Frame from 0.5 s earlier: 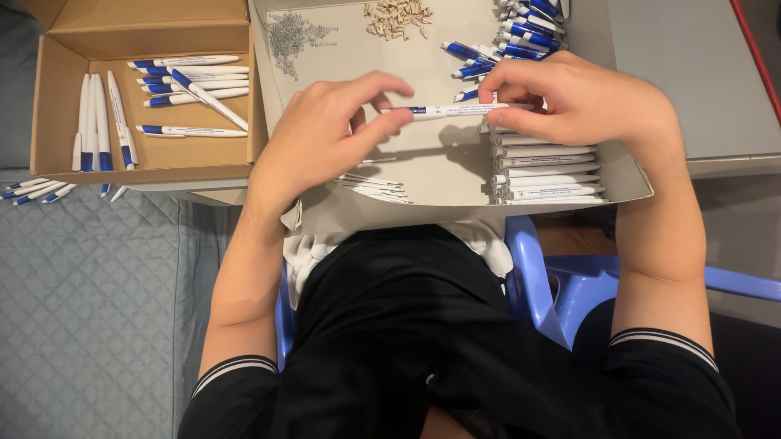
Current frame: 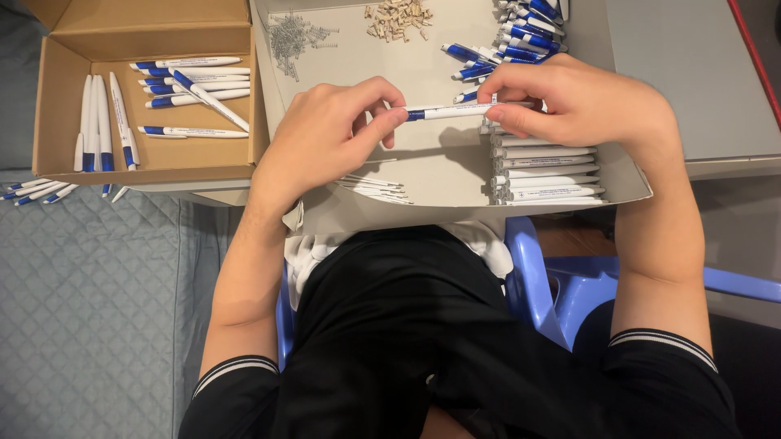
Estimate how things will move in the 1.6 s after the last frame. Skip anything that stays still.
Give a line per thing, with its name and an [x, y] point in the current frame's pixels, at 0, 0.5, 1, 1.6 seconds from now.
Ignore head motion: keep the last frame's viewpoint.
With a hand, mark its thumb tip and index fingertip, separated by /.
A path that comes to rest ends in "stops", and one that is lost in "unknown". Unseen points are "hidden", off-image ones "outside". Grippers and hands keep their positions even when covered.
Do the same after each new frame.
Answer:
white pen barrel: [464, 111] [464, 109] [467, 90] [466, 91]
blue and white pen top with clip: [408, 115] [404, 113] [398, 74] [388, 97]
left hand: [394, 114]/[395, 123] [387, 99]/[369, 148] [384, 90]/[386, 84] [370, 107]/[383, 86]
right hand: [494, 115]/[487, 113] [494, 115]/[487, 108] [499, 99]/[492, 99] [499, 101]/[492, 99]

